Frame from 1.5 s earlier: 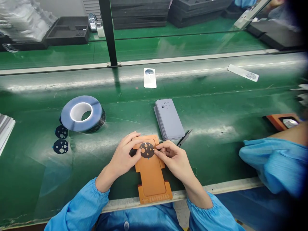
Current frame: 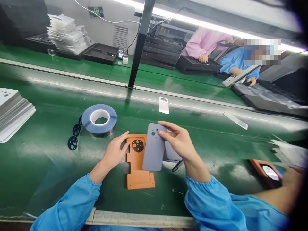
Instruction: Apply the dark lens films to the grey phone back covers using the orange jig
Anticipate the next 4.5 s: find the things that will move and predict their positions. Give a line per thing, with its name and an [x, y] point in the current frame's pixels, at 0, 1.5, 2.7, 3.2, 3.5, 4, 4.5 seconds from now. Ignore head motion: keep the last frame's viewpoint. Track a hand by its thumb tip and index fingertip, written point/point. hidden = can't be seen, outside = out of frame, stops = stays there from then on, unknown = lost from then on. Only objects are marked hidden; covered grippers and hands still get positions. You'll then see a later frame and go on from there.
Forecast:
orange jig: [140, 163] [134, 167] stops
grey phone back cover: [154, 147] [139, 160] [133, 134] [141, 109] [149, 109] stops
dark round lens film: [138, 146] hidden [128, 123] [141, 104] [149, 102] stops
left hand: [128, 142]/[131, 136] [137, 158]/[134, 138] [119, 132]/[123, 134] [119, 137]/[122, 136] [84, 139]/[82, 131] [76, 147]/[81, 141] [66, 138]/[66, 134]
right hand: [161, 131]/[159, 123] [148, 158]/[144, 149] [134, 131]/[134, 128] [137, 111]/[139, 109] [96, 137]/[93, 137] [81, 148]/[76, 135] [80, 145]/[80, 147]

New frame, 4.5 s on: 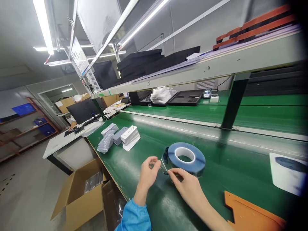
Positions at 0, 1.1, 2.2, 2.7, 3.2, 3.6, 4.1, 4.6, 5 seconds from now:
dark round lens film: [166, 172] [264, 230] outside outside outside outside stops
left hand: [160, 162]/[159, 159] [240, 214]/[233, 209] [243, 218]/[236, 213] [244, 218]/[236, 213] [245, 219]/[236, 214] [246, 219]/[237, 214] [243, 221]/[236, 214] [234, 218]/[231, 207] [233, 214]/[225, 195]
right hand: [169, 172]/[168, 174] outside outside outside outside outside outside outside outside

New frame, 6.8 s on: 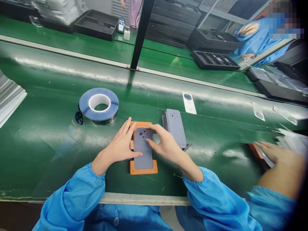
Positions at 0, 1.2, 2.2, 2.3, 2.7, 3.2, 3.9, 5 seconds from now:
blue roll of lens films: [99, 105] [99, 105] [99, 105] [99, 105] [99, 105] [99, 105] [99, 105] [112, 89]
grey phone back cover: [143, 148] [142, 147] [135, 136] [140, 122] [153, 97] [164, 97] stops
dark round lens film: hidden hidden [132, 121] [137, 109] [152, 90] [164, 90] stops
dark round lens film: [79, 118] [79, 118] [79, 118] [79, 118] [79, 118] [84, 120] [91, 123] [144, 143]
left hand: [142, 155]/[136, 122] [141, 152]/[140, 129] [123, 122]/[121, 117] [122, 121]/[119, 117] [128, 129]/[130, 130] [75, 118]/[72, 111] [86, 125]/[90, 120] [115, 104]/[107, 88]
right hand: [150, 138]/[144, 129] [146, 149]/[143, 132] [140, 141]/[140, 129] [144, 128]/[144, 118] [153, 94]/[155, 91] [92, 126]/[89, 125] [102, 119]/[99, 113] [152, 141]/[152, 145]

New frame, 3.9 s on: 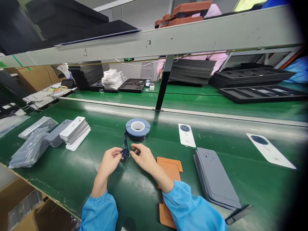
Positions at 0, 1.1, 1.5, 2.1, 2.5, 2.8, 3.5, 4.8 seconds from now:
blue roll of lens films: [138, 129] [142, 129] [128, 131] [114, 136] stops
dark round lens film: [125, 154] [172, 184] [178, 184] [171, 173] stops
left hand: [122, 155]/[124, 152] [143, 140]/[138, 128] [136, 140]/[127, 137] [158, 158]/[154, 151] [164, 169]/[160, 161] stops
right hand: [133, 152]/[131, 146] [179, 182]/[181, 188] [187, 189]/[187, 191] [175, 177]/[180, 174] [175, 174]/[179, 174] [175, 175]/[179, 174] [174, 174]/[180, 174] [178, 173]/[182, 174]

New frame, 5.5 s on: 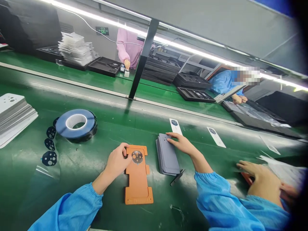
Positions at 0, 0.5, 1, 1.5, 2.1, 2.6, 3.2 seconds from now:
grey phone back cover: [169, 153] [170, 152] [172, 155] [138, 172] [135, 171] [135, 170] [129, 172]
left hand: [128, 156]/[129, 150] [128, 153]/[128, 149] [134, 156]/[128, 142] [139, 175]/[134, 147] [136, 175]/[132, 144] [134, 174]/[134, 150] [129, 150]/[128, 153]
right hand: [167, 139]/[166, 134] [170, 138]/[171, 134] [174, 139]/[173, 130] [144, 158]/[142, 151] [141, 161]/[135, 149] [142, 168]/[134, 153] [140, 185]/[139, 166]

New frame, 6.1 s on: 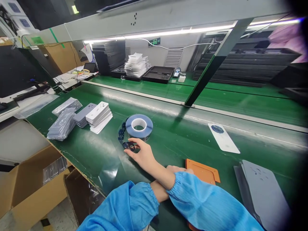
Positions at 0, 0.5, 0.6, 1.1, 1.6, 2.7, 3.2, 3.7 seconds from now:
dark round lens film: [128, 146] [129, 145] [129, 144] [133, 145] [212, 175] [212, 189] [206, 197] [201, 179]
right hand: [126, 150]/[128, 141] [128, 148]/[131, 144] [127, 149]/[131, 142] [135, 145]/[134, 142] [224, 180]/[216, 174] [225, 190]/[223, 189] [219, 196]/[209, 190] [211, 194]/[209, 185]

